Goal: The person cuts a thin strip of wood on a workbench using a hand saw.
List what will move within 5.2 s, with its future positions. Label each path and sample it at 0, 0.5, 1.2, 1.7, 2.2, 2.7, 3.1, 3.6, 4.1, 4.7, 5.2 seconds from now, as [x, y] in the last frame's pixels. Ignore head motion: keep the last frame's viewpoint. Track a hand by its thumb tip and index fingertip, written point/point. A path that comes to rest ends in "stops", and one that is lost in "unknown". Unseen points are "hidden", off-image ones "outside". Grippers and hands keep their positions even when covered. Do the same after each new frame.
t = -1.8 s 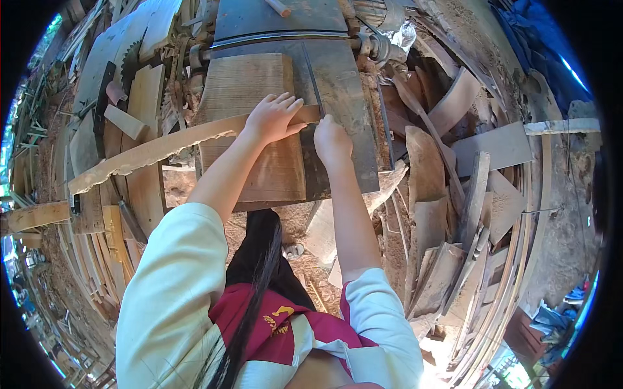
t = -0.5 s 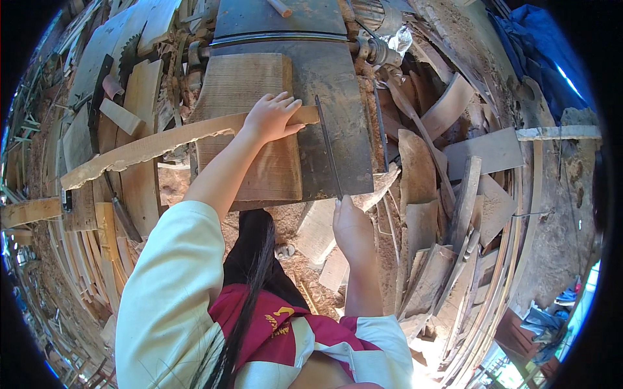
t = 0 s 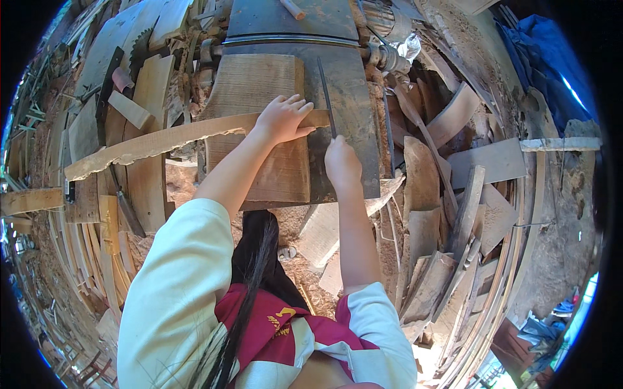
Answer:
long thin metal file: [327, 97] [327, 90] [334, 136] [326, 98] [326, 84] [330, 129] [327, 118] [324, 83] [325, 100] [336, 142] [325, 98]
right hand: [334, 142]/[336, 147] [331, 133]/[333, 137] [340, 189]/[345, 195] [333, 143]/[336, 149] [329, 130]/[332, 134] [332, 183]/[336, 189] [332, 168]/[336, 174] [329, 125]/[331, 130] [329, 148]/[332, 154] [342, 196]/[345, 205] [336, 140]/[338, 144]

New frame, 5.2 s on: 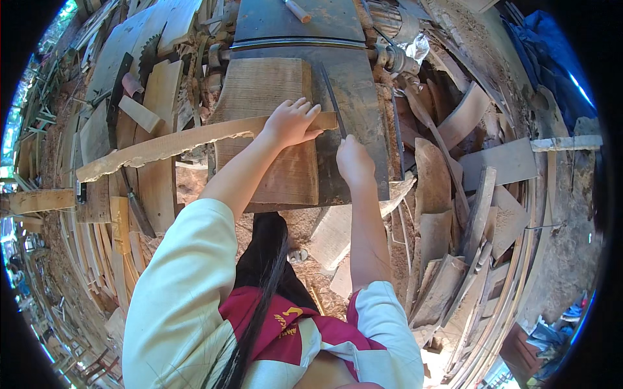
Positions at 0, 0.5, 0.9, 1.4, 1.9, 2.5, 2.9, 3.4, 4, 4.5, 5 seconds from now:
long thin metal file: [333, 101] [332, 88] [338, 121] [343, 149] [340, 110] [332, 89] [335, 105] [344, 145] [334, 89] [340, 131] [339, 115]
right hand: [345, 143]/[347, 147] [338, 131]/[341, 135] [341, 174]/[345, 179] [346, 206]/[351, 211] [346, 157]/[350, 164] [339, 127]/[341, 133] [339, 154]/[343, 160] [349, 199]/[354, 205] [339, 131]/[343, 136] [344, 184]/[348, 188] [349, 162]/[353, 168]

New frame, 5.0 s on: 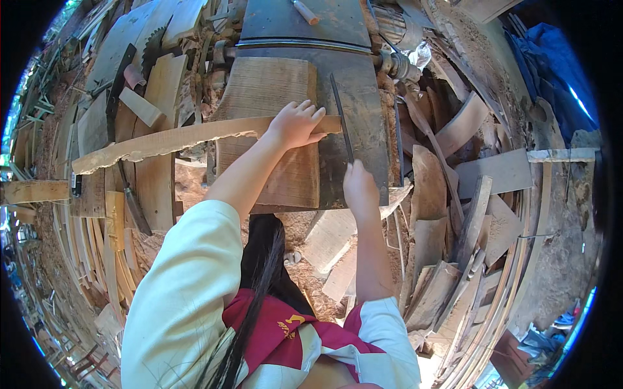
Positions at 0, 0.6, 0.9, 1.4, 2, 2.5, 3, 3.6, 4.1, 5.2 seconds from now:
long thin metal file: [342, 118] [341, 130] [347, 156] [337, 102] [341, 147] [344, 171] [338, 110] [342, 148] [336, 113] [339, 119]
right hand: [350, 166]/[353, 172] [343, 182]/[346, 187] [351, 212]/[355, 219] [341, 143]/[343, 150] [341, 202]/[344, 207] [345, 227]/[347, 232] [340, 156]/[343, 161] [343, 204]/[346, 209] [341, 159]/[344, 165] [342, 168]/[346, 172]

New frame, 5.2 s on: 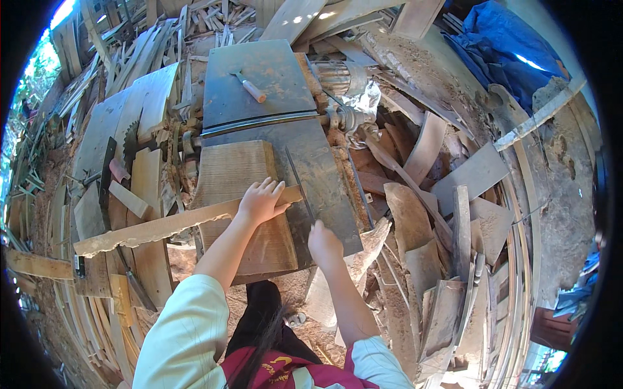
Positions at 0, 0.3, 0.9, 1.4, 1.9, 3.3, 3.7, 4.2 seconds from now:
long thin metal file: [300, 186] [293, 165] [310, 218] [293, 163] [304, 193] [298, 176] [314, 219] [305, 197]
right hand: [313, 229]/[317, 231] [306, 209]/[309, 211] [322, 267]/[326, 269] [305, 201]/[308, 205] [313, 239]/[317, 241] [308, 214]/[312, 218] [327, 268]/[331, 273] [320, 242]/[325, 247]

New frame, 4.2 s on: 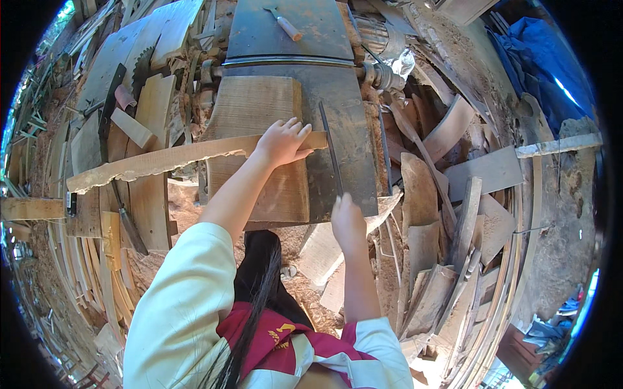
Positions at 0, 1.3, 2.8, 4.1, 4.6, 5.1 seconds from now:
long thin metal file: [331, 148] [327, 128] [330, 132] [328, 127] [340, 184] [333, 163]
right hand: [338, 199]/[342, 205] [333, 173]/[337, 178] [332, 181]/[336, 186] [331, 175]/[335, 180] [346, 240]/[349, 246] [337, 217]/[342, 222]

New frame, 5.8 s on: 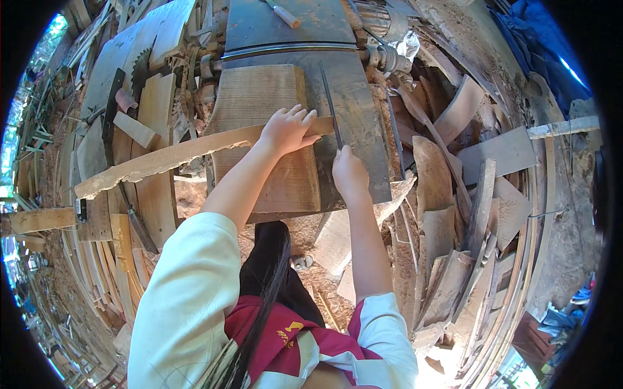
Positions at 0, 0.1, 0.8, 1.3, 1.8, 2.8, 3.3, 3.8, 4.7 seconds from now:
long thin metal file: [331, 105] [333, 115] [329, 103] [335, 116] [338, 140] [341, 162] [333, 124] [332, 107] [344, 153]
right hand: [339, 153]/[344, 158] [341, 164]/[346, 170] [339, 147]/[344, 152] [341, 166]/[345, 171] [346, 193]/[351, 200] [346, 218]/[350, 222] [345, 174]/[349, 179] [339, 157]/[342, 162] [355, 207]/[358, 214]

